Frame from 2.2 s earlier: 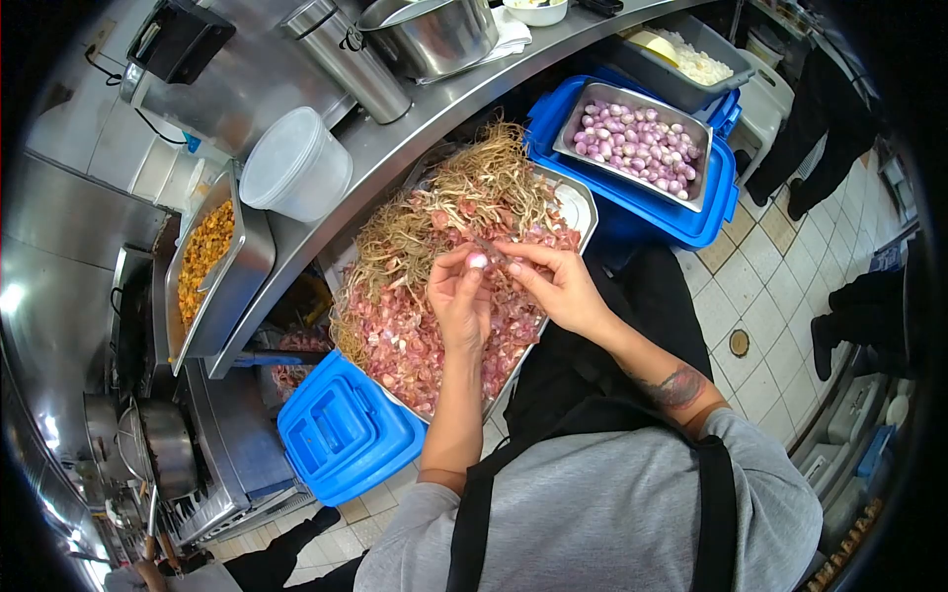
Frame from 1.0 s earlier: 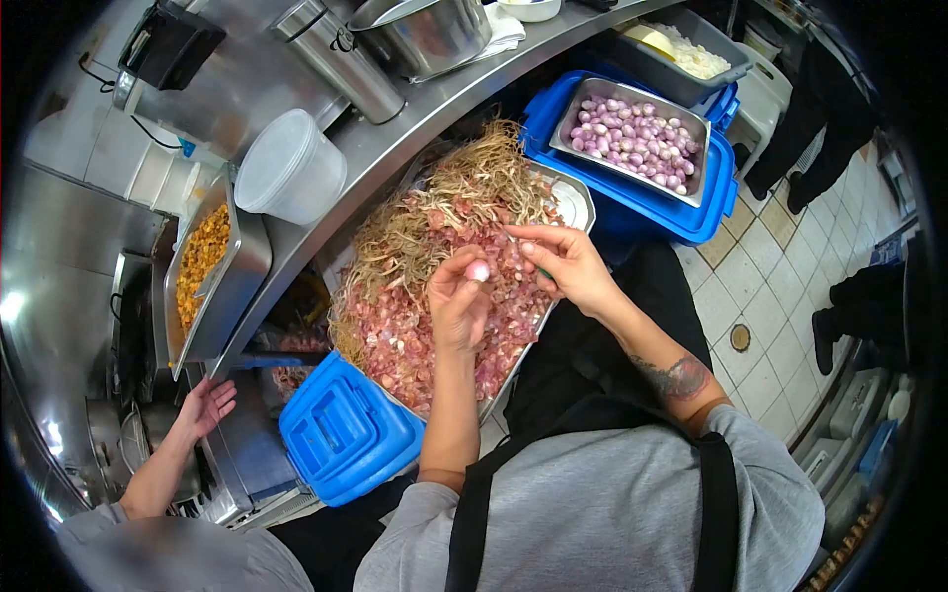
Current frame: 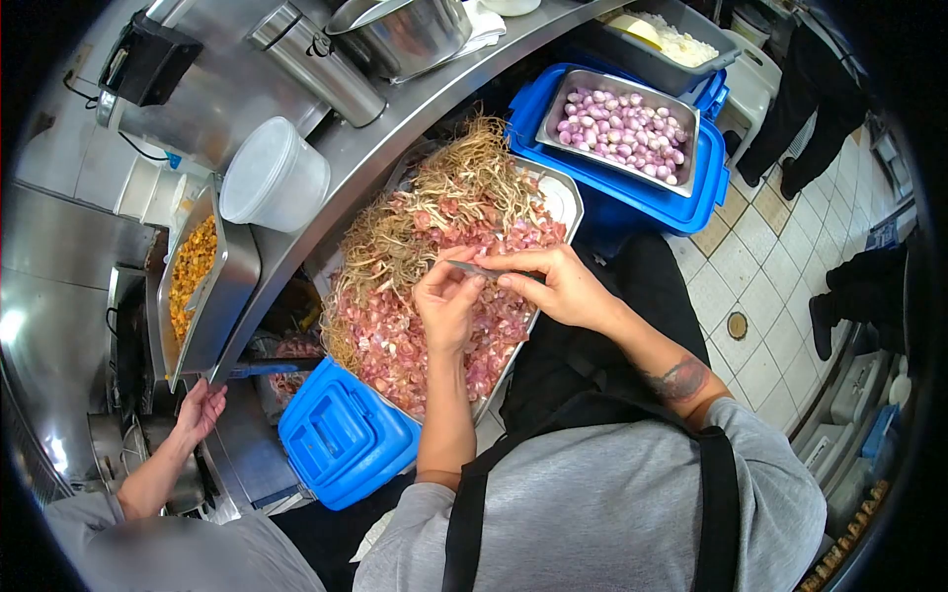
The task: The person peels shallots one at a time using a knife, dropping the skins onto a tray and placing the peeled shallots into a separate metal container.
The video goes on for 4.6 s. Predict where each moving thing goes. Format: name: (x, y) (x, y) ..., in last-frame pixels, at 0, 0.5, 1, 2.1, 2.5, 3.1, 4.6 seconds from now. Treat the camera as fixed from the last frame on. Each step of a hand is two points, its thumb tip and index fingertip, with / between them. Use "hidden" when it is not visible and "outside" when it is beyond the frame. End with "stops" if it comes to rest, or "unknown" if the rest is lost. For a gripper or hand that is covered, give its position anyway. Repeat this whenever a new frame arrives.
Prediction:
green-handled paring knife: (495, 274) (501, 237) (464, 255) (470, 249) (474, 260) (478, 270) (522, 244)
small purple shallot: (470, 265) (466, 256) (448, 254) (447, 255) (442, 260) (454, 265) (471, 258)
left hand: (481, 279)/(470, 253) (469, 268)/(456, 237) (455, 266)/(435, 247) (454, 268)/(437, 244) (449, 269)/(433, 244) (467, 279)/(450, 251) (475, 276)/(461, 244)
right hand: (507, 282)/(486, 259) (505, 247)/(490, 225) (475, 266)/(455, 235) (473, 246)/(456, 238) (480, 267)/(462, 243) (489, 279)/(469, 259) (516, 235)/(505, 219)

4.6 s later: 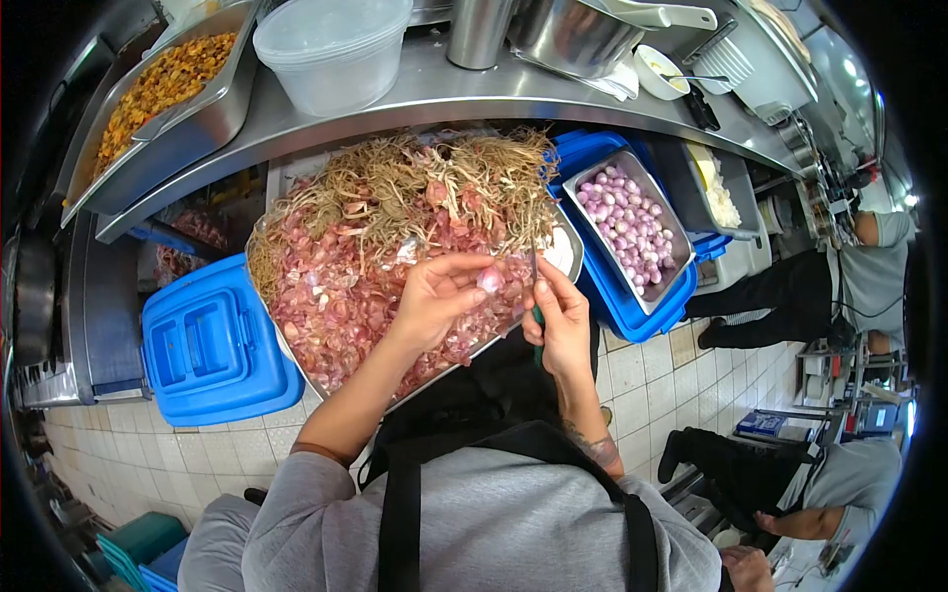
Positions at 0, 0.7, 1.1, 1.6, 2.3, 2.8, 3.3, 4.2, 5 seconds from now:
green-handled paring knife: (536, 293) (506, 301) (508, 304) (509, 311) (505, 305) (512, 307) (508, 310) (540, 295) (524, 298)
left hand: (485, 299)/(489, 259) (487, 299)/(489, 266) (486, 301)/(488, 266) (487, 310)/(492, 276) (487, 307)/(489, 272) (488, 314)/(493, 278) (485, 309)/(491, 272) (486, 312)/(493, 270) (487, 312)/(492, 279)
right hand: (540, 283)/(533, 258) (508, 311)/(504, 278) (514, 318)/(507, 288) (516, 320)/(506, 292) (507, 321)/(508, 288) (520, 321)/(507, 291) (514, 324)/(513, 288) (541, 300)/(538, 270) (527, 310)/(523, 279)

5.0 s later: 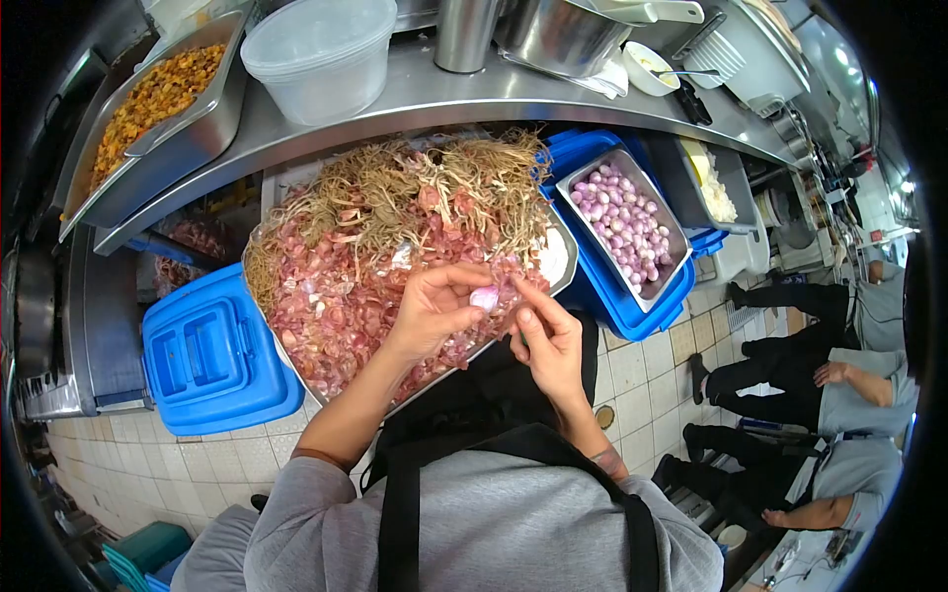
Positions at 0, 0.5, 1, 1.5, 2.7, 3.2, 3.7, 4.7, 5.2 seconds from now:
green-handled paring knife: (517, 300) (522, 293) (512, 304) (493, 316) (514, 307) (594, 323) (627, 350) (565, 331) (541, 333)
small purple shallot: (483, 299) (474, 285) (468, 283) (469, 295) (465, 271) (551, 259) hidden hidden hidden
left hand: (481, 315)/(485, 282) (476, 305)/(483, 266) (474, 304)/(477, 261) (475, 318)/(478, 280) (470, 285)/(462, 259) (557, 268)/(553, 250) (599, 260)/(596, 248) (454, 241)/(431, 213) (450, 231)/(437, 211)
right hand: (521, 312)/(515, 281) (521, 310)/(520, 278) (511, 318)/(507, 285) (502, 330)/(492, 302) (516, 314)/(510, 281) (594, 337)/(599, 308) (627, 365)/(628, 342) (567, 347)/(563, 325) (548, 351)/(542, 327)

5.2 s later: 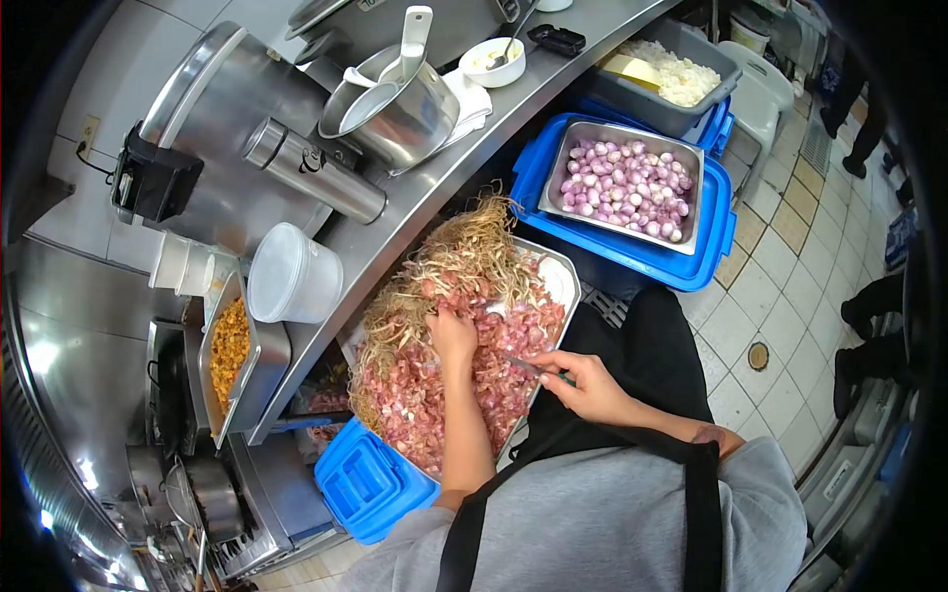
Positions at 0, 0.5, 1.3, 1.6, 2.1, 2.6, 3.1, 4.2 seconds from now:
green-handled paring knife: (533, 369) (545, 363) (460, 357) (466, 357) (473, 345) (461, 360) (461, 360) (475, 347)
small pink shallot: (443, 306) (427, 336) (437, 361) (446, 360) stops
left hand: (464, 317)/(448, 307) (436, 344)/(435, 341) (440, 364)/(434, 359) (448, 363)/(442, 360) (453, 360)/(445, 349) (433, 356)/(428, 344) (442, 359)/(444, 344) (447, 366)/(438, 342)
right hand: (546, 380)/(534, 363) (556, 374)/(543, 359) (450, 365)/(443, 359) (457, 364)/(454, 362) (471, 337)/(463, 348) (466, 367)/(448, 345) (471, 367)/(451, 339) (484, 355)/(471, 322)

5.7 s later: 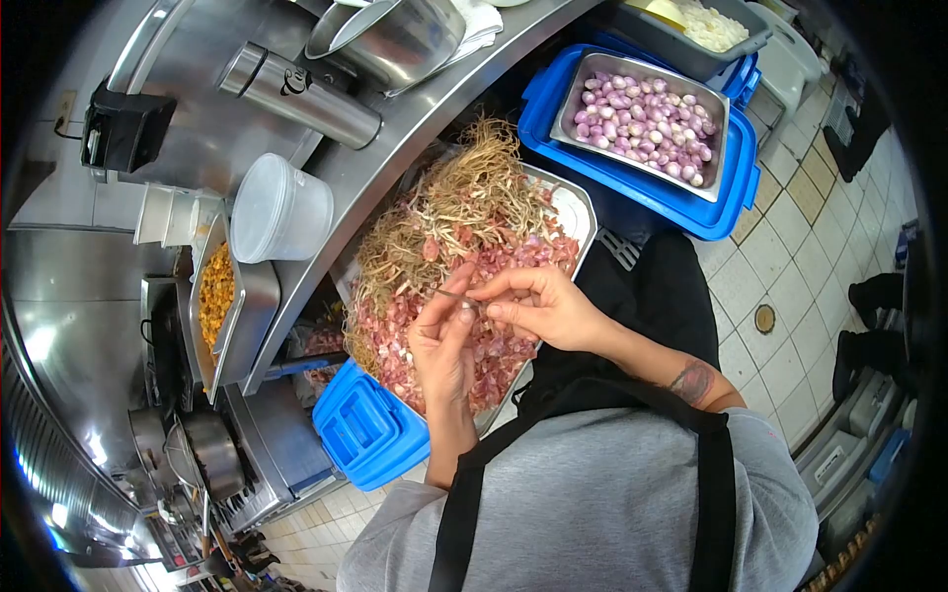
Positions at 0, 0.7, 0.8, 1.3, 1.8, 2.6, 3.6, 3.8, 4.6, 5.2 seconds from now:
green-handled paring knife: (477, 302) (495, 264) (521, 247) (532, 260) (524, 270) (499, 313) (497, 318) (493, 321) stops
small pink shallot: (467, 303) hidden hidden hidden (512, 336) (471, 303) stops
left hand: (471, 310)/(460, 282) (442, 292)/(439, 277) (426, 302)/(421, 287) (503, 360)/(504, 355) (525, 341)/(521, 333) (461, 303)/(466, 281) (474, 317)/(466, 293) (474, 320)/(468, 296) (472, 318)/(457, 286) (474, 324)/(456, 296)
right hand: (492, 310)/(473, 300) (507, 278)/(493, 262) (531, 258)/(517, 242) (541, 273)/(533, 258) (536, 282)/(520, 259) (509, 321)/(487, 296) (510, 328)/(485, 306) (510, 331)/(486, 309) (505, 326)/(481, 295) (504, 332)/(482, 309)

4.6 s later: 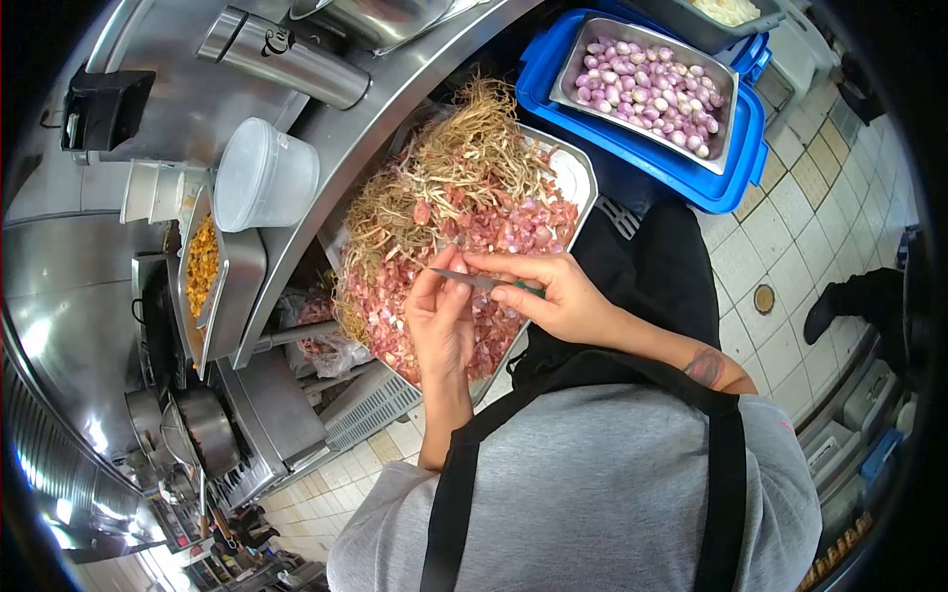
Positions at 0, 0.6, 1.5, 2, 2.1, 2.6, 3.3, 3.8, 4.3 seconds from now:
green-handled paring knife: (486, 283) (482, 288) (487, 279) (500, 276) (502, 274) (490, 280) (497, 275) (504, 248) (499, 275)
small pink shallot: (459, 266) (460, 274) (468, 268) (481, 273) (481, 271) (470, 272) (476, 274) (488, 276) (479, 271)
left hand: (464, 284)/(447, 250) (465, 290)/(446, 260) (473, 277)/(456, 251) (479, 288)/(465, 259) (479, 287)/(468, 258) (474, 281)/(458, 259) (477, 283)/(458, 266) (483, 285)/(473, 262) (476, 281)/(461, 262)
right hand: (498, 293)/(473, 258) (498, 300)/(473, 274) (500, 290)/(476, 254) (514, 274)/(485, 261) (510, 274)/(481, 259) (504, 291)/(481, 263) (508, 283)/(484, 270) (516, 257)/(493, 238) (508, 283)/(483, 249)

